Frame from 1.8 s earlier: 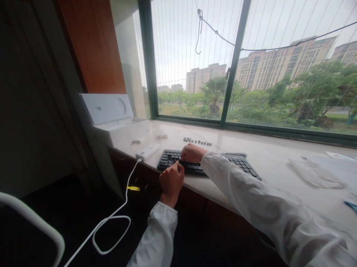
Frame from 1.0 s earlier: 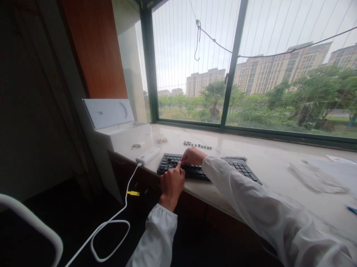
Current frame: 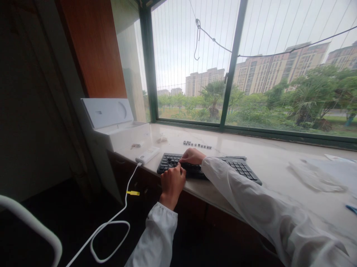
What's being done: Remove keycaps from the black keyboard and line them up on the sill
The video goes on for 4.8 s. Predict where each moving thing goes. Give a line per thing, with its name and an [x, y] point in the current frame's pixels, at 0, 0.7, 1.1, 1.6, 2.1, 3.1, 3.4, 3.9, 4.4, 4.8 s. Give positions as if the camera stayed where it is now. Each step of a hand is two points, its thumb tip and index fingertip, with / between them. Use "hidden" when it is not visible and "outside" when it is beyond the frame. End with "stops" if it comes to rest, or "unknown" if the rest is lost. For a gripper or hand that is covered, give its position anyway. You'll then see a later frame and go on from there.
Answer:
left hand: [181, 169]/[181, 165] [182, 166]/[181, 168] [182, 165]/[180, 169] [182, 165]/[181, 169] [182, 165]/[181, 165] [180, 174]/[179, 165] stops

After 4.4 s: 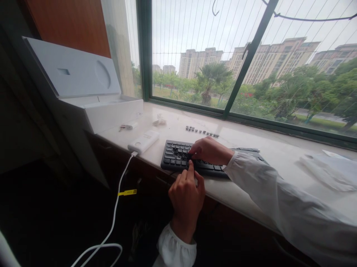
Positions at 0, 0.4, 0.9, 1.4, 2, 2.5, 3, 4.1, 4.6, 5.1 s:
left hand: [194, 174]/[192, 161] [194, 174]/[192, 162] [195, 174]/[191, 160] [192, 163]/[190, 154] stops

